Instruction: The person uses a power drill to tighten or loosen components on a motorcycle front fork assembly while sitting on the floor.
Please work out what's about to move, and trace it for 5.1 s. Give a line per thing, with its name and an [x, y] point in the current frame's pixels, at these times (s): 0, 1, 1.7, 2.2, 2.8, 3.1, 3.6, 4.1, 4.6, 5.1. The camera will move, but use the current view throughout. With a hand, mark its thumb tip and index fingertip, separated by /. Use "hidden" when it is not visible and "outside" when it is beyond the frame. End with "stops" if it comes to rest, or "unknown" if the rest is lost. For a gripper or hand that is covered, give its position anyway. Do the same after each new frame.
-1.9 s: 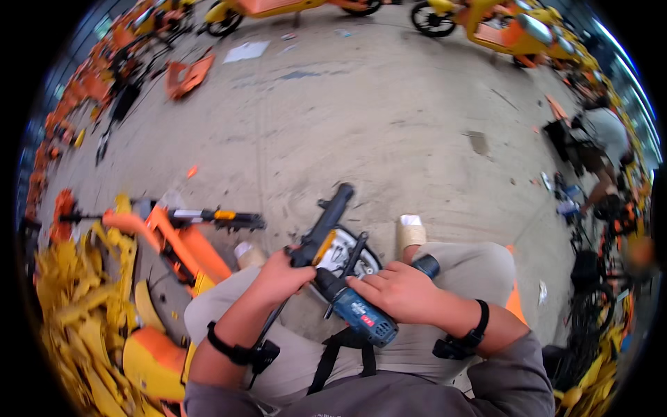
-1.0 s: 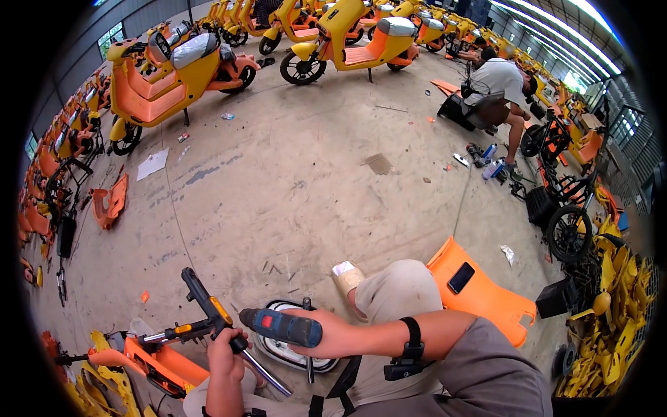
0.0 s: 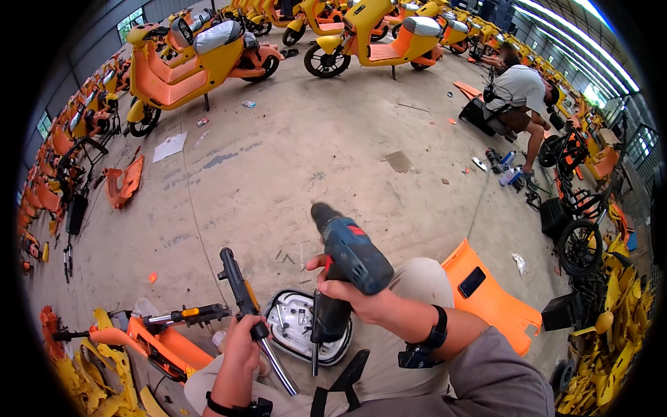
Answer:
blue cordless power drill: [349, 266] [321, 276] [323, 283] [333, 284] [337, 302] [332, 298] [338, 280] [334, 300] [339, 320] [343, 322]
black fork leg with amber reflector: [251, 313] [252, 310] [251, 309] [239, 305] [227, 317] [231, 312] [236, 305] [252, 308] [265, 304] [270, 304]
left hand: [255, 316]/[256, 314] [255, 316]/[256, 313] [255, 310]/[256, 310] [253, 309]/[243, 293] [239, 319]/[235, 315] [242, 313]/[239, 309] [248, 307]/[244, 301] [267, 316]/[266, 304] [284, 319]/[284, 318] [288, 323]/[285, 321]
right hand: [322, 286]/[316, 257] [303, 291]/[292, 273] [300, 306]/[291, 293] [314, 310]/[305, 301] [323, 323]/[319, 315] [319, 317]/[314, 309] [322, 303]/[322, 295] [325, 338]/[307, 314] [332, 356]/[319, 343] [338, 357]/[319, 335]

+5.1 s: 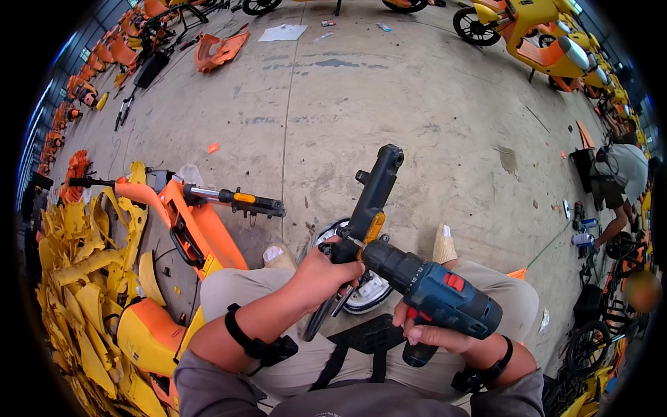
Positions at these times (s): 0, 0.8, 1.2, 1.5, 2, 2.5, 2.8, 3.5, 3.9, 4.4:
blue cordless power drill: [438, 297] [431, 300] [424, 303] [419, 304] [417, 302] [428, 290] [429, 289] stops
left hand: [364, 264]/[360, 260] [357, 272]/[355, 258] [355, 263]/[357, 239] [349, 258]/[354, 236] [350, 258]/[352, 238] [351, 253]/[352, 232] stops
right hand: [411, 332]/[402, 297] [410, 329]/[396, 305] [403, 330]/[387, 301] [392, 328]/[379, 301] [386, 321]/[382, 304] [407, 319]/[400, 305] unknown

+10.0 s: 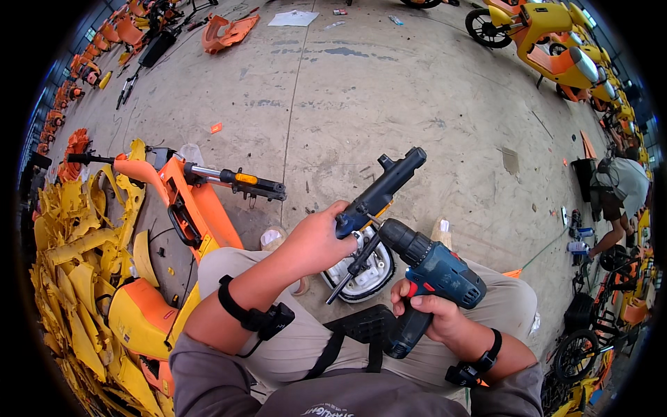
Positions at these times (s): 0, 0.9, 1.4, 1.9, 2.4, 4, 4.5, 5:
blue cordless power drill: [432, 274] [433, 274] [432, 276] [434, 289] [432, 284] [422, 261] stops
black fork leg with amber reflector: [357, 215] [358, 215] [356, 214] [368, 216] [370, 209] [347, 210] stops
left hand: [353, 240]/[351, 214] [353, 240]/[352, 215] [353, 239]/[351, 214] [363, 242]/[366, 214] [370, 238]/[376, 211] [347, 234]/[343, 210] stops
right hand: [415, 302]/[404, 290] [415, 303]/[404, 290] [412, 305]/[402, 292] [407, 316]/[403, 300] [400, 306]/[399, 294] [417, 290]/[402, 282] unknown

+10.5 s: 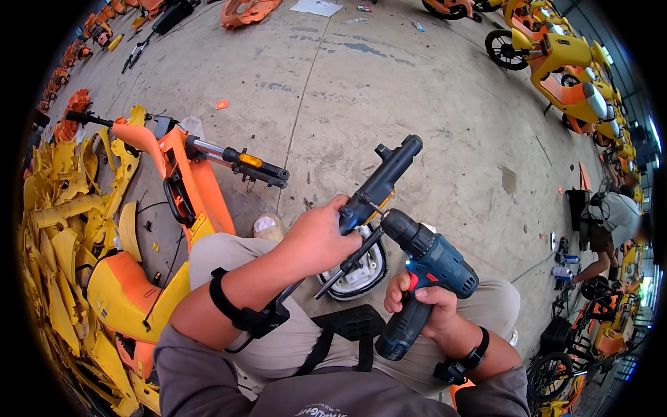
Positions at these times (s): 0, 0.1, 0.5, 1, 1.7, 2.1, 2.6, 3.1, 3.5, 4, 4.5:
blue cordless power drill: hidden hidden [430, 267] [429, 267] [429, 267] [429, 266] [429, 266] [430, 268] [431, 269] [399, 293] [401, 297]
black fork leg with amber reflector: [356, 210] [357, 210] [357, 209] [357, 212] [356, 212] [356, 211] [356, 211] [356, 212] [358, 212] [359, 217] [365, 228]
left hand: [355, 237]/[350, 210] [354, 237]/[350, 210] [355, 237]/[350, 211] [354, 238]/[350, 215] [354, 239]/[349, 216] [353, 239]/[349, 216] [353, 239]/[349, 217] [353, 239]/[349, 216] [356, 241]/[354, 214] [346, 250]/[348, 222] [350, 259]/[352, 234]

